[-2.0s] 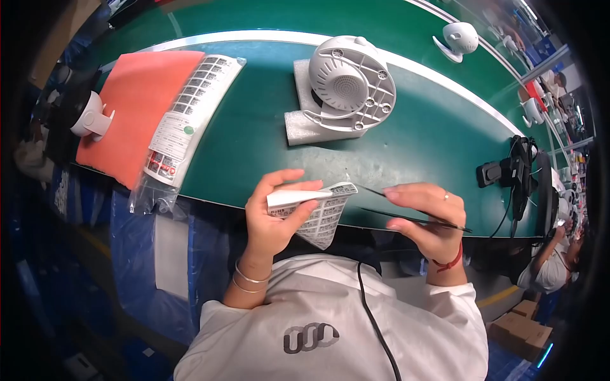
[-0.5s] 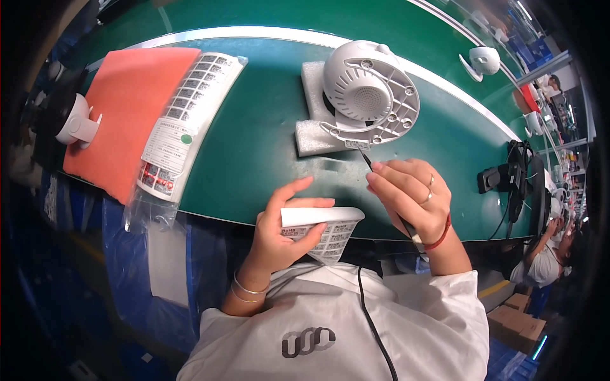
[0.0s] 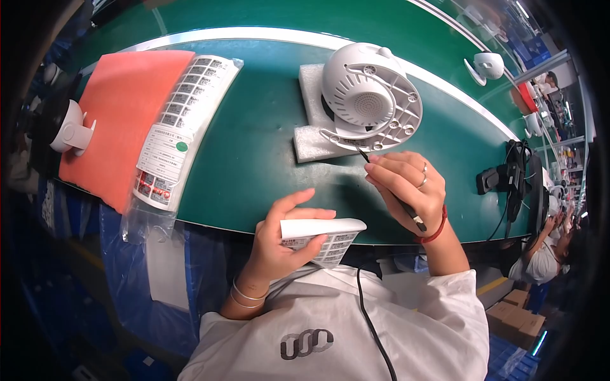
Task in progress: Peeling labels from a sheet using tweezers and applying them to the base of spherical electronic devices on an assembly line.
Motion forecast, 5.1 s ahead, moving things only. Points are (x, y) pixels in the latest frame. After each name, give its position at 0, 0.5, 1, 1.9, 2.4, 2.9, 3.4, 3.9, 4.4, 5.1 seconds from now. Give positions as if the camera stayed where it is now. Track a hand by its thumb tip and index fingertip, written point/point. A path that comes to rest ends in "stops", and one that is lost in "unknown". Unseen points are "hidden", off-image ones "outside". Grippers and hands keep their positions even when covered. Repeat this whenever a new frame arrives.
sheet of printed labels: (324, 238) (324, 239) (326, 235) (333, 233) (276, 232) (287, 244) (314, 247) (318, 242) (328, 244) (336, 237)
black tweezers: (393, 189) (392, 185) (415, 91) (259, 15) (90, 121) (297, 19) (325, 152) (381, 255) (386, 243) (433, 207)
white spherical device: (370, 95) (370, 95) (370, 94) (410, 15) stops
white spherical device: (71, 129) (71, 129) (71, 129) (71, 129) (71, 127) (267, 28) (347, 82) (349, 93) stops
left hand: (324, 235)/(309, 191) (323, 236)/(309, 190) (331, 232)/(320, 186) (341, 239)/(336, 194) (290, 234)/(271, 191) (295, 240)/(272, 202) (312, 237)/(281, 196) (313, 231)/(301, 233) (318, 244)/(316, 226) (325, 218)/(321, 216)
right hand: (375, 178)/(375, 168) (373, 168)/(377, 159) (393, 104)/(403, 87) (253, 21)/(260, 12) (92, 140)/(99, 125) (286, 49)/(309, 32) (318, 152)/(322, 135) (340, 254)/(342, 227) (349, 241)/(352, 229) (410, 213)/(416, 191)

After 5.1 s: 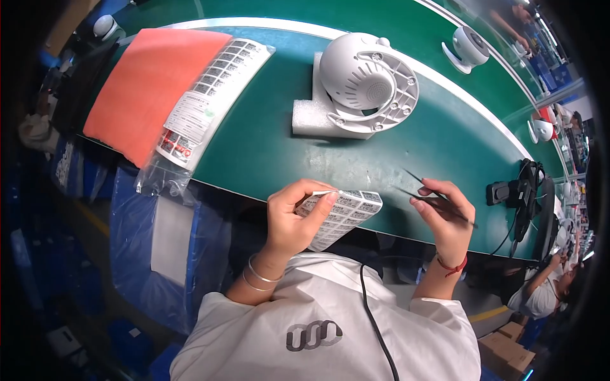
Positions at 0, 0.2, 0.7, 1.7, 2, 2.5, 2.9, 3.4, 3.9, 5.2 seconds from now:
sheet of printed labels: (340, 215) (348, 214) (341, 226) (347, 216) (354, 213) (353, 211) (347, 215) (311, 231) (238, 274) (363, 188)
black tweezers: (438, 201) (419, 217) (401, 217) (400, 176) (395, 171) (409, 151) (437, 172) (434, 38) (407, 33) (449, 143)
white spherical device: (367, 81) (367, 81) (367, 81) (367, 81) (367, 81) (367, 81) (367, 81) (403, 29) (426, 21) (382, 129)
blue bin with plastic liner: (170, 248) (170, 248) (170, 248) (170, 248) (170, 248) (170, 248) (170, 248) (170, 248) (170, 248) (153, 265)
left hand: (332, 195)/(329, 193) (335, 200)/(330, 202) (338, 206)/(338, 202) (329, 204)/(330, 171) (327, 204)/(331, 171) (328, 205)/(331, 174) (329, 203)/(331, 174) (328, 207)/(333, 181) (293, 214)/(294, 198) (186, 326)/(186, 318)
right hand: (416, 204)/(423, 183) (393, 219)/(402, 193) (375, 218)/(377, 203) (390, 164)/(383, 154) (383, 155)/(379, 147) (389, 145)/(389, 133) (414, 150)/(406, 143) (407, 43)/(433, 47) (403, 31)/(410, 36) (424, 138)/(426, 130)

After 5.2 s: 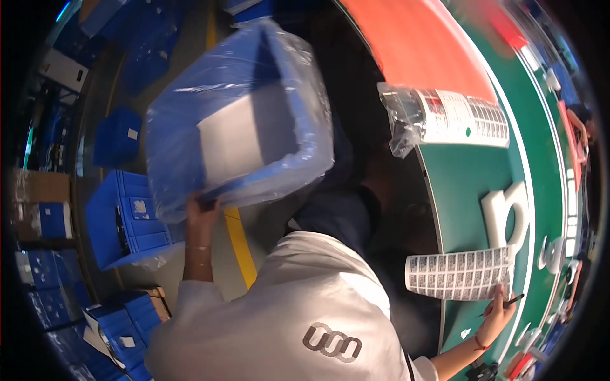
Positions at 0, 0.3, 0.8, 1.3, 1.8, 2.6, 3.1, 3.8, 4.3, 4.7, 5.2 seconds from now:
sheet of printed labels: (459, 274) (457, 271) (457, 270) (459, 273) (494, 294) (488, 221) stops
black tweezers: (505, 304) (502, 299) (504, 295) (505, 297) hidden hidden (306, 81) (306, 54) (316, 82) (328, 150) (336, 167)
blue bin with plastic liner: (238, 124) (172, 140) (175, 141) (245, 106) (254, 97) (236, 91) (247, 88) (243, 112) (240, 97) (230, 100) (231, 139)
blue bin with plastic liner: hidden (285, 170) (285, 170) (285, 170) (285, 170) (285, 170) (296, 191) (294, 188) (286, 175) (218, 134) (218, 134)
left hand: (195, 191)/(202, 186) (157, 180)/(165, 173) (155, 182)/(161, 174) (215, 126)/(229, 129) (237, 118)/(248, 121) (239, 116)/(251, 137) (271, 194)/(271, 184) (236, 161)/(238, 164) (238, 181)/(249, 180) (186, 194)/(193, 195) (213, 196)/(201, 199)
right hand: (502, 287)/(504, 283) (502, 281)/(504, 276) (501, 276)/(503, 272) (505, 278)/(504, 278) (514, 315)/(509, 314) (308, 133)/(304, 103) (304, 89)/(304, 81) (302, 70)/(306, 69) (312, 93)/(317, 86) (326, 151)/(326, 146) (333, 174)/(334, 165)

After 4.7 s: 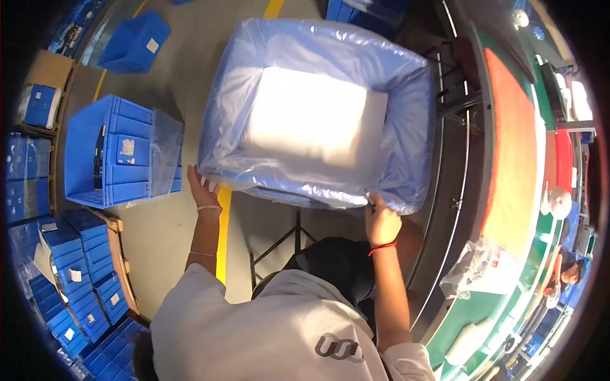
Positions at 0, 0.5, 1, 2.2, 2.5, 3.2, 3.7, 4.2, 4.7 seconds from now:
black tweezers: (371, 203) (367, 220) (381, 230) hidden hidden hidden hidden hidden outside
blue bin with plastic liner: (316, 114) (308, 143) (310, 160) (202, 54) (193, 59) (199, 47) (162, 38) (150, 42) (150, 42)
left hand: (191, 167)/(197, 165) (220, 177)/(204, 173) (224, 174)/(195, 162) (216, 96)/(207, 89) (209, 97)/(203, 90) (209, 79)/(196, 86) (165, 54)/(148, 53) (279, 204)/(277, 188) (372, 176)/(379, 153)
right hand: (368, 203)/(371, 198) (361, 226)/(366, 217) (370, 235)/(390, 219) (414, 297)/(412, 299) (415, 271)/(415, 267) (414, 274)/(413, 273) (418, 274)/(417, 274) (409, 304)/(406, 303) (383, 373)/(381, 369)

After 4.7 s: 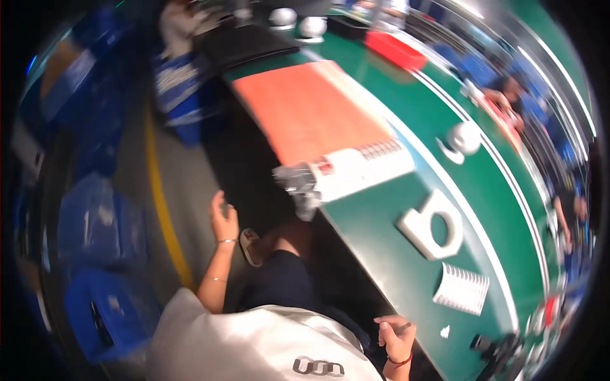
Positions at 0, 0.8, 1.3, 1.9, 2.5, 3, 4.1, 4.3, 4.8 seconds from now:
sheet of printed labels: (461, 289) (461, 289) (461, 289) (461, 289) (448, 297) (407, 298) (402, 300) (403, 299) (392, 289)
black tweezers: (402, 329) (463, 192) (483, 183) (489, 249) (484, 303) (424, 313) (424, 330) (427, 327) (436, 307)
white spherical device: (460, 141) (460, 141) (485, 170) (458, 224) stops
left hand: (230, 208)/(221, 194) (390, 273)/(402, 241) (393, 278)/(409, 250) (392, 275)/(406, 247) (392, 276)/(406, 257) (395, 299)/(400, 284) (392, 299)/(401, 275) (392, 299)/(404, 272) (386, 284)/(395, 254)
right hand: (382, 322)/(377, 321) (462, 199)/(462, 186) (479, 182)/(482, 182) (467, 252)/(479, 232) (466, 305)/(475, 305) (414, 308)/(432, 297) (404, 320)/(422, 312) (411, 316)/(423, 309) (422, 295)/(434, 286)

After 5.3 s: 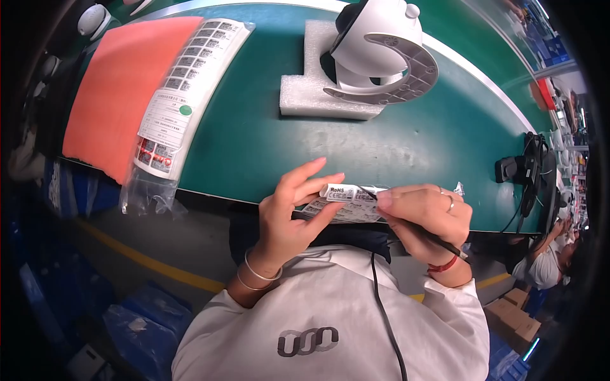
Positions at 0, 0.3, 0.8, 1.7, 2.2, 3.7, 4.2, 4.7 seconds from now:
sheet of printed labels: (348, 203) (352, 202) (355, 203) (353, 204) (353, 204) (345, 195) (359, 206) (336, 233)
black tweezers: (416, 226) (405, 243) (422, 200) (394, 162) (415, 128) (428, 20) (458, 107) (390, 254)
white spherical device: (383, 51) (383, 51) (383, 51) (383, 51) (383, 51) outside (464, 15) (464, 15)
left hand: (343, 202)/(319, 159) (345, 203)/(320, 162) (341, 204)/(322, 163) (340, 203)/(326, 171) (340, 202)/(328, 173) (317, 201)/(307, 163) (327, 220)/(334, 228) (350, 234)/(342, 218)
right hand: (382, 216)/(386, 206) (370, 225)/(375, 219) (403, 186)/(398, 172) (382, 129)/(371, 121) (378, 123)/(384, 109) (430, 14)/(433, 15) (425, 105)/(424, 79) (367, 230)/(370, 224)

